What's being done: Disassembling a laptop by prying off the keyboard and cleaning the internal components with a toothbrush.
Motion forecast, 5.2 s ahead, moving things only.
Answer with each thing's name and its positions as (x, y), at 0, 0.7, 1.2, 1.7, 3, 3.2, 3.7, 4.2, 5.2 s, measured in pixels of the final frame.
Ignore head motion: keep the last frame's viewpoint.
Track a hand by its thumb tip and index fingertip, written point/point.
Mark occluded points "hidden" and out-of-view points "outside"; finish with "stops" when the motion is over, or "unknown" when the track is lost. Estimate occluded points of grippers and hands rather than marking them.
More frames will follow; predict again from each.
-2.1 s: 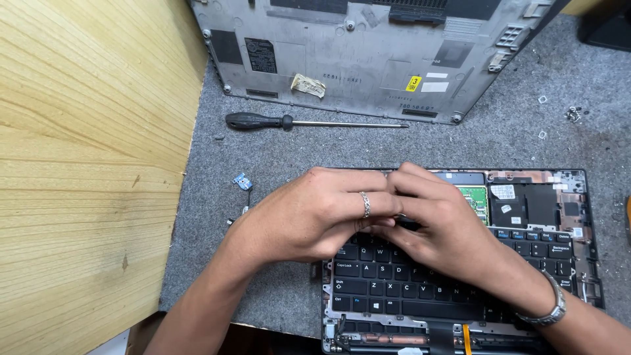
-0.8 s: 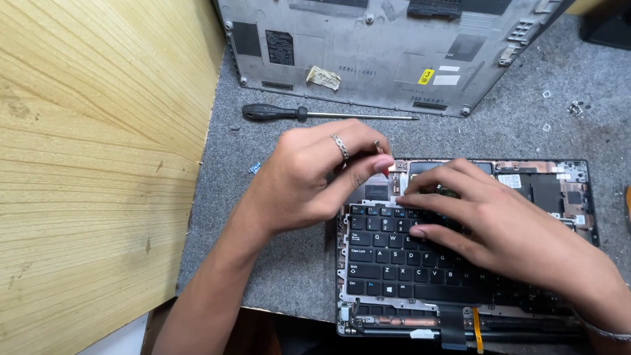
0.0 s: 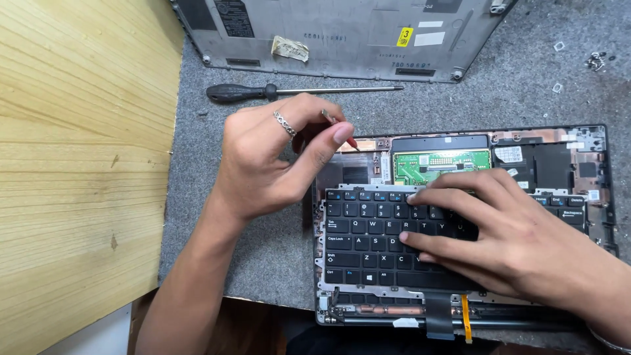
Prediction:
small red precision screwdriver: (342, 133) (423, 162) outside (549, 96) (362, 197) (364, 197) (367, 196) (365, 197) (361, 201)
left hand: (346, 126)/(342, 128) (417, 164)/(417, 150) outside (538, 90)/(546, 87) (367, 187)/(359, 192) (368, 190)/(363, 191) (367, 189)/(368, 195) (365, 190)/(365, 196) (363, 192)/(357, 192)
right hand: (431, 256)/(404, 234) (430, 244)/(418, 243) (431, 243)/(421, 242) (463, 231)/(468, 229) (466, 193)/(460, 180) (466, 193)/(459, 180) (462, 197)/(453, 182) (432, 262)/(398, 231) (417, 262)/(390, 235)

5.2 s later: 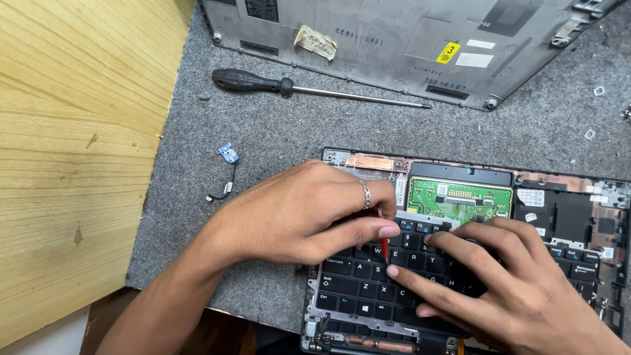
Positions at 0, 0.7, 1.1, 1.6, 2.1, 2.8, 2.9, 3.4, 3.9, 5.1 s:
small red precision screwdriver: (384, 240) (383, 238) (375, 236) (386, 245) (386, 249) (397, 248) (397, 248) (414, 263) (438, 282) (428, 278)
left hand: (390, 232)/(377, 225) (389, 233)/(379, 225) (382, 231)/(374, 220) (394, 240)/(381, 232) (395, 243)/(374, 229) (406, 259)/(378, 244) (406, 261)/(377, 245) (428, 290)/(425, 269) (437, 301)/(459, 275) (436, 296)/(428, 278)
right hand: (424, 304)/(400, 271) (411, 305)/(398, 265) (415, 301)/(400, 262) (428, 286)/(408, 258) (434, 285)/(410, 258) (395, 266)/(399, 255) (393, 265)/(399, 257) (410, 268)/(413, 262) (422, 279)/(433, 270) (410, 276)/(420, 273)

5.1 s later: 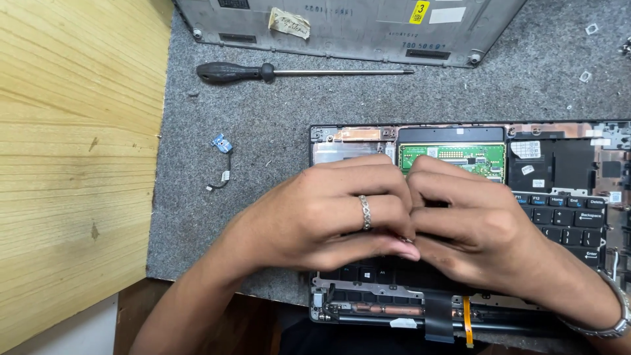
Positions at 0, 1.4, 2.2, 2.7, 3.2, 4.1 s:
small red precision screwdriver: (404, 239) (414, 241) (414, 247) (394, 238) hidden hidden
left hand: (411, 254)/(406, 239) (413, 246)/(422, 229) (406, 247)/(413, 254) (403, 270)/(430, 221) (408, 234)/(406, 246) (411, 251)/(409, 252)
right hand: (394, 241)/(408, 239) (411, 238)/(408, 233) (400, 242)/(411, 249) (397, 252)/(403, 235) (401, 234)/(411, 237) (402, 235)/(412, 249)

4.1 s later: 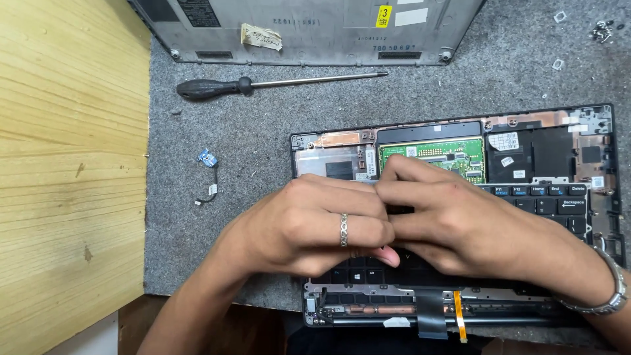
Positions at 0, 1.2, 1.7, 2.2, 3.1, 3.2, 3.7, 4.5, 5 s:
black laptop keyboard: (446, 238) (446, 238) (457, 240) (455, 240) (465, 236) (458, 232) (428, 225) (406, 218) (412, 205)
small red precision screwdriver: hidden (323, 167) (320, 171) (287, 163) (261, 152) (267, 154) (243, 147) (238, 150) (222, 148)
left hand: (386, 250)/(387, 251) (326, 137)/(313, 157) (316, 144)/(308, 158) (275, 132)/(275, 151) (243, 109)/(249, 136) (255, 114)/(263, 132) (290, 150)/(242, 148) (291, 147)/(234, 147) (277, 140)/(221, 152)
right hand: (387, 234)/(399, 246) (412, 241)/(416, 177) (409, 220)/(417, 188) (425, 204)/(433, 197) (431, 193)/(457, 200) (437, 181)/(449, 188) (491, 225)/(418, 179) (473, 242)/(421, 162) (501, 215)/(442, 200)

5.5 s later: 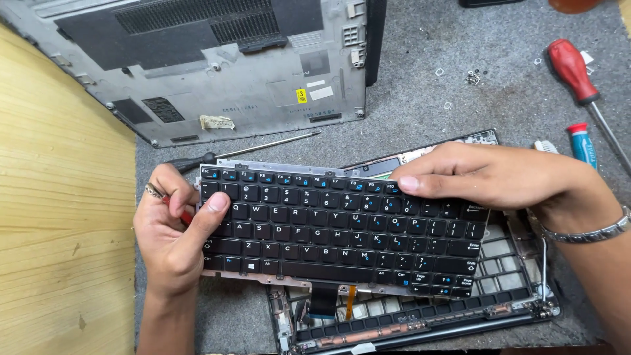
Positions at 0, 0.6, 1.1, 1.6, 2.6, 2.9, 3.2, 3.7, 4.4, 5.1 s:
black laptop keyboard: (340, 230) (325, 194) (304, 189) (303, 191) (311, 171) (324, 204) (363, 271) (357, 283) stops
small red precision screwdriver: (182, 214) (158, 219) (137, 224) (139, 222) (139, 194) (142, 187) (122, 205) (328, 197) (350, 199) (357, 211)
left hand: (220, 197)/(179, 217) (195, 192)/(164, 229) (171, 191)/(145, 234) (176, 190)/(145, 236) (178, 169)/(151, 208) (163, 171)/(165, 207) (111, 196)/(122, 195) (339, 201)/(351, 188) (364, 198)/(366, 191) (358, 202)/(374, 203)
right hand: (405, 186)/(418, 223) (468, 80)/(401, 140) (446, 114)/(399, 128) (425, 129)/(395, 142) (482, 86)/(406, 134) (450, 144)/(404, 160) (430, 184)/(405, 198) (413, 222)/(385, 199) (407, 218)/(385, 208) (407, 226)/(381, 200)

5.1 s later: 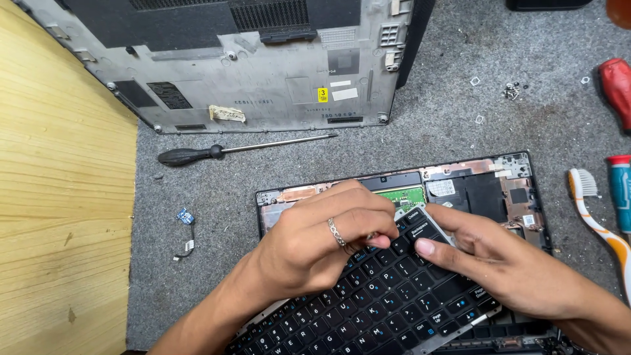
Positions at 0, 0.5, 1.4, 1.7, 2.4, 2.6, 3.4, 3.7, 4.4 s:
black laptop keyboard: (357, 301) (357, 297) (432, 259) (432, 261) (431, 261) (432, 261) (444, 243) stops
small red precision screwdriver: (373, 237) (360, 247) (359, 228) (361, 229) hidden hidden (263, 296) (269, 296) hidden
left hand: (374, 226)/(393, 230) (371, 246)/(388, 236) (364, 233)/(363, 230) (368, 236)/(368, 232) (354, 262)/(381, 259) (355, 258)/(379, 261) (245, 298)/(273, 292) (261, 299)/(282, 291) (300, 306)/(330, 299)
right hand: (420, 248)/(392, 213) (419, 239)/(381, 216) (485, 150)/(498, 146) (483, 153)/(496, 149) (481, 151)/(495, 147) (483, 151)/(494, 148) (490, 133)/(502, 128) (487, 133)/(501, 127) (481, 138)/(491, 138)

